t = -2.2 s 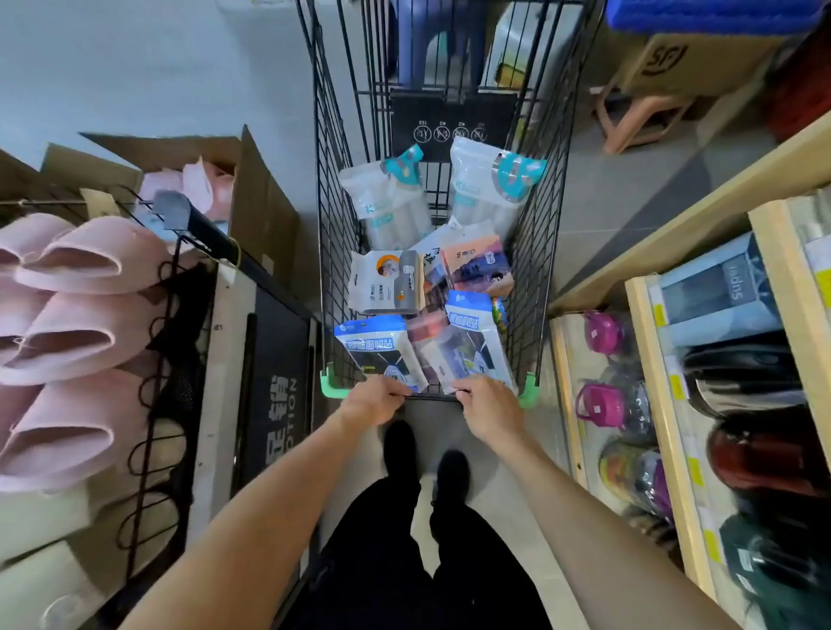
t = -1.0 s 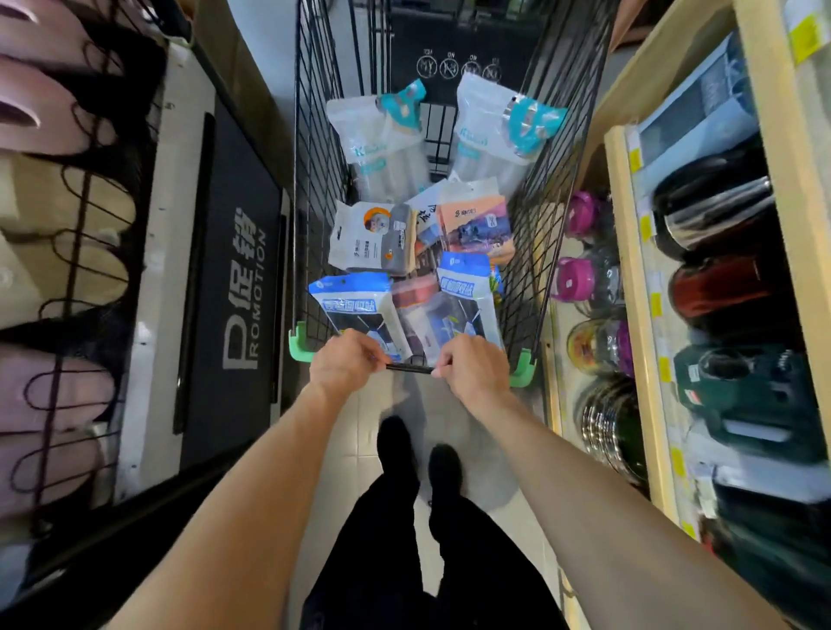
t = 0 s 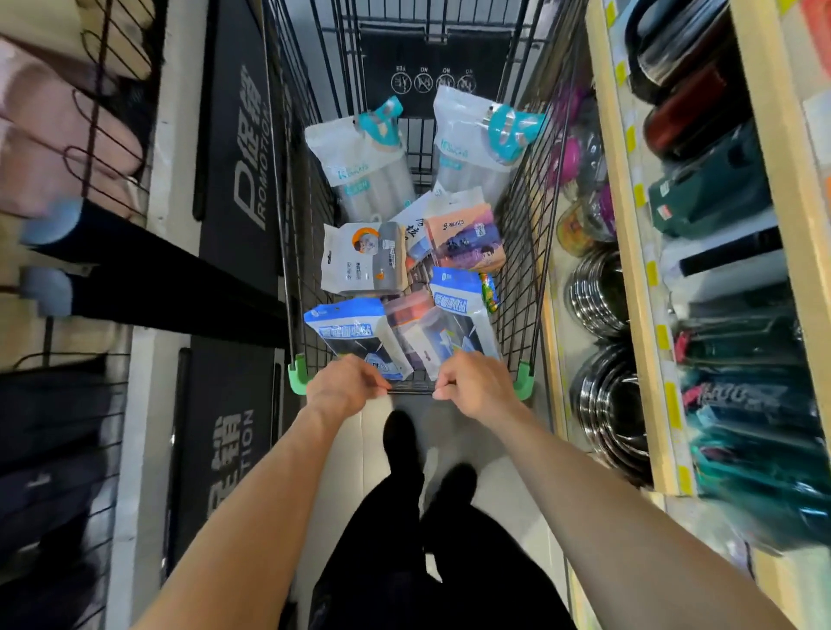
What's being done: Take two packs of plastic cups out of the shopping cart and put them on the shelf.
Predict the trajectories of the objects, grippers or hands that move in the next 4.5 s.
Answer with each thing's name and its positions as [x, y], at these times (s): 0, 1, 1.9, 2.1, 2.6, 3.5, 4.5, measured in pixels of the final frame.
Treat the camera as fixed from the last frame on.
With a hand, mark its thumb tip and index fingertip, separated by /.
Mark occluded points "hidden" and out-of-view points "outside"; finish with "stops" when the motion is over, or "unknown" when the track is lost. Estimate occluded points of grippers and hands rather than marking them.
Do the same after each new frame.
black wire shopping cart: [418, 188] [433, 253] stops
white and teal pack of plastic cups: [364, 165] [364, 165] [350, 258] [342, 222] [379, 196] outside outside
white and teal pack of plastic cups: [480, 147] [480, 147] [437, 233] [444, 201] [587, 215] outside outside
left hand: [382, 391]/[386, 387] [353, 306]/[339, 306] [354, 284]/[333, 267] [343, 245]/[325, 228] [364, 219]/[331, 223] outside outside
right hand: [444, 390]/[442, 394] [477, 297]/[479, 295] [449, 269]/[469, 250] [453, 242]/[476, 219] [575, 258]/[613, 232] outside outside

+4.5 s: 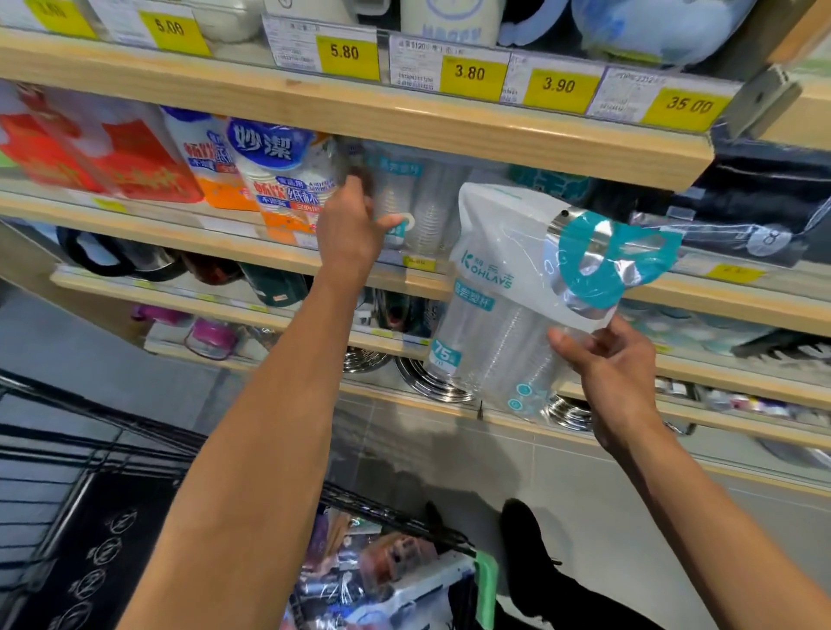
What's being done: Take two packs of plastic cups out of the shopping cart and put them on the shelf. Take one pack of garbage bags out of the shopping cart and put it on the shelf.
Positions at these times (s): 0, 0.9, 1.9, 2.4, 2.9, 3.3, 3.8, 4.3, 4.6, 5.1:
black wire shopping cart: [195, 546] [195, 546] [195, 546] [195, 546] [195, 546] [195, 546] [195, 546] [195, 546] [215, 567] [255, 591]
white and teal pack of plastic cups: [532, 299] [587, 262] [564, 231] [586, 230] [591, 225] [616, 232] [541, 444] [541, 444] [541, 444] hidden
left hand: [404, 215]/[363, 205] [383, 218]/[350, 196] [505, 235]/[467, 213] [518, 226]/[473, 216] [508, 224]/[468, 221] [501, 222]/[472, 226] [448, 298]/[440, 308] [387, 607]/[386, 606] outside outside
right hand: [550, 332]/[564, 304] [592, 290]/[616, 268] [597, 206]/[600, 198] [605, 217]/[609, 194] [606, 215]/[612, 196] [606, 203]/[616, 181] [476, 306]/[487, 300] [396, 601]/[399, 592] outside outside

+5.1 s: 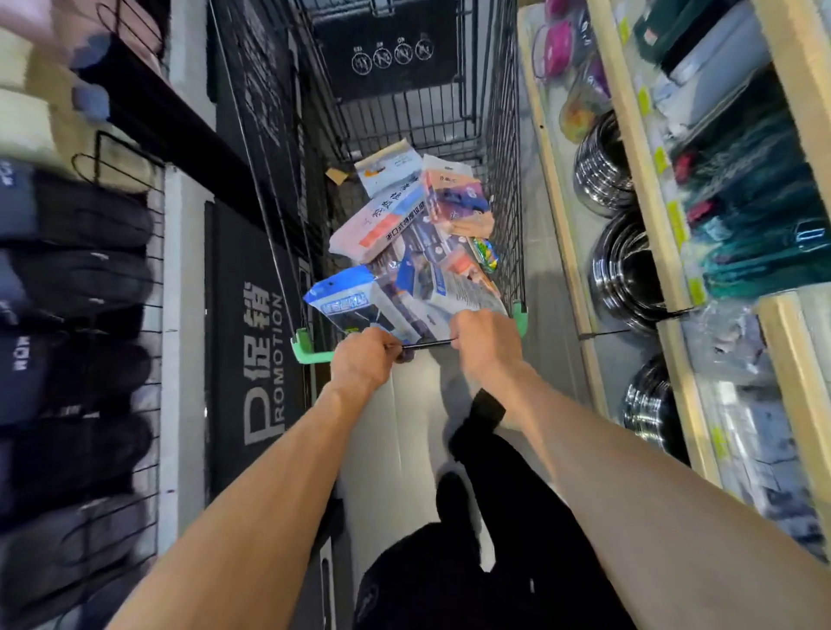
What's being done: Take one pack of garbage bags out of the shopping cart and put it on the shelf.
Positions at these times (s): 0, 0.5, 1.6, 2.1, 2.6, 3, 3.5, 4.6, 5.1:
black wire shopping cart: [396, 175] [407, 264] [442, 553] [413, 568] stops
white, pink and blue pack of garbage bags: [380, 218] [380, 218] [380, 218] [380, 218] [411, 442] [396, 461] [417, 435] [747, 398] outside
left hand: [396, 346]/[393, 341] [402, 486]/[403, 478] outside [403, 511]/[387, 487] [411, 539]/[379, 472] [388, 608]/[362, 552] outside/[334, 603] outside outside
right hand: [466, 336]/[459, 330] [476, 488]/[471, 486] outside [488, 543]/[489, 549] [471, 512]/[475, 523] [402, 541]/[413, 541] [452, 627]/outside outside outside

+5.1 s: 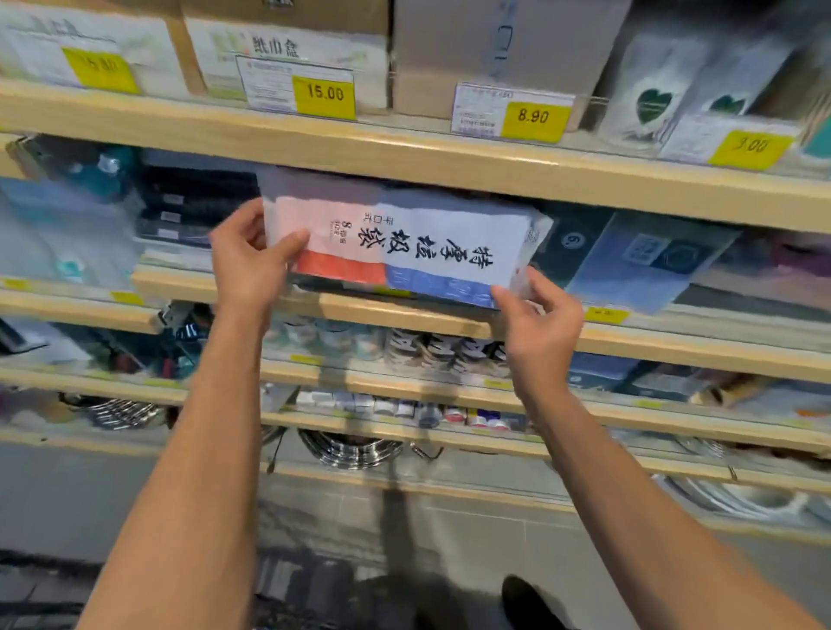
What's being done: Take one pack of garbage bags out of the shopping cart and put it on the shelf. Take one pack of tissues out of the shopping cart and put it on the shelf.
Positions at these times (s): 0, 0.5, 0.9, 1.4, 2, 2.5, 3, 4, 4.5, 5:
white, pink and blue pack of garbage bags: [400, 243] [396, 233] [400, 228] [401, 215] [395, 215] hidden hidden hidden hidden hidden
left hand: [306, 236]/[287, 213] [309, 237]/[284, 226] [338, 238]/[326, 253] [359, 238]/[323, 224] [350, 233]/[346, 235] [136, 488]/[163, 483] outside outside outside outside
right hand: [495, 287]/[516, 267] [478, 274]/[492, 252] [451, 246]/[456, 285] [453, 239]/[458, 270] [420, 253]/[423, 254] [252, 488]/[252, 488] outside outside outside [220, 590]/[232, 513]

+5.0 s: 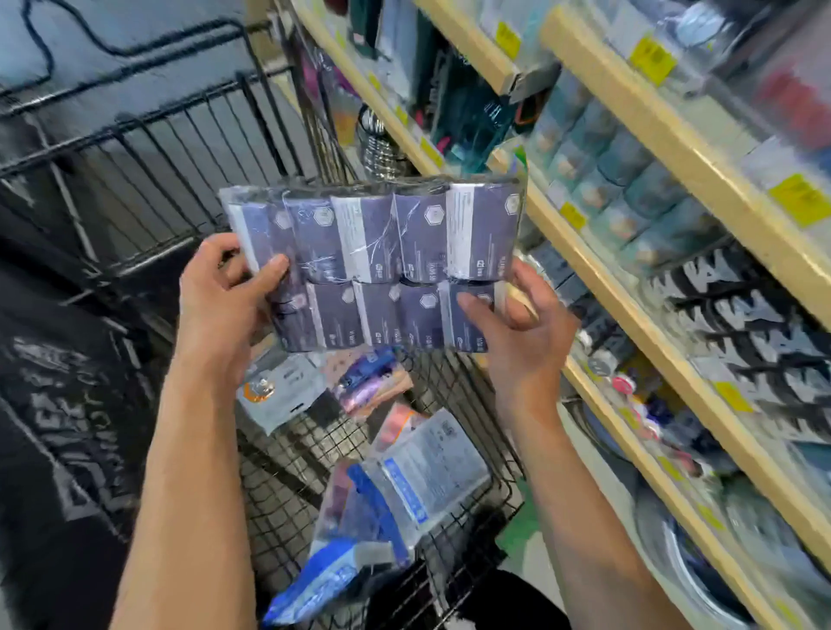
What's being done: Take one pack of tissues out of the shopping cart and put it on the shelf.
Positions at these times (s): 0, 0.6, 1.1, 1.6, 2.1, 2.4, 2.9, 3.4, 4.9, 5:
purple multipack of tissues: [379, 266] outside outside outside outside outside outside outside hidden hidden
left hand: [282, 259]/[266, 247] [636, 137]/[657, 50] [752, 66]/outside [764, 40]/outside outside [799, 75]/[816, 13] [816, 93]/outside outside [468, 289]/[483, 267] [407, 359]/[413, 338]
right hand: [461, 305]/[500, 264] outside outside outside outside outside outside outside [483, 350]/[495, 328] [458, 392]/[470, 357]

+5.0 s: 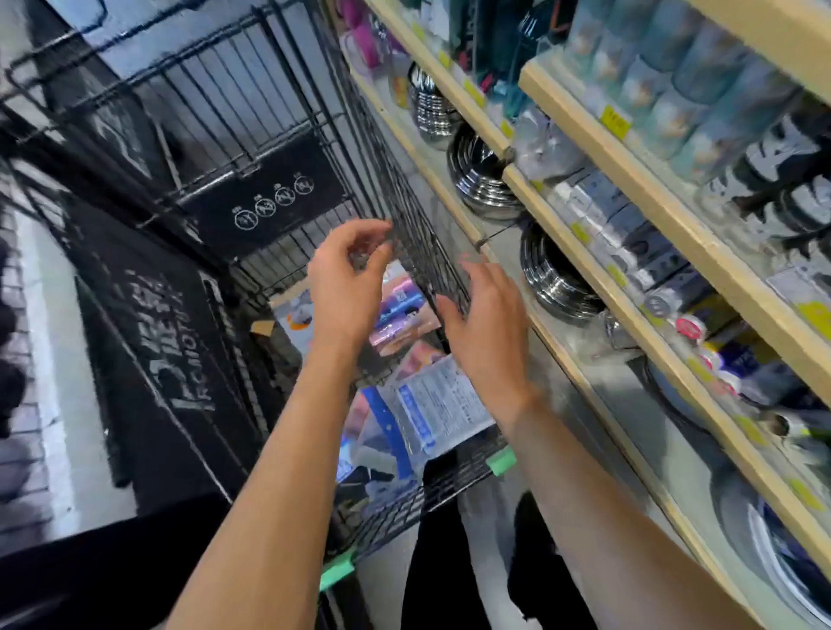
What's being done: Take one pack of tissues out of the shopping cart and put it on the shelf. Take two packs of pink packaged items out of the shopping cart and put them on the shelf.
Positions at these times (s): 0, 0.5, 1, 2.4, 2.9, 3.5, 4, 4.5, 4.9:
black wire shopping cart: [312, 292] [333, 352] [361, 469] outside stops
white and gray packet with orange circle: [296, 316] [296, 316] [296, 316] [296, 316] outside outside outside outside outside
pink and purple packet: [400, 309] [400, 309] [400, 309] [400, 309] outside outside outside outside outside
left hand: [386, 252]/[392, 231] [226, 484]/[230, 479] [244, 628]/[242, 610] outside outside outside outside outside outside
right hand: [444, 292]/[458, 259] [495, 369]/[486, 347] [551, 507]/[550, 475] outside outside outside/[549, 613] outside outside outside

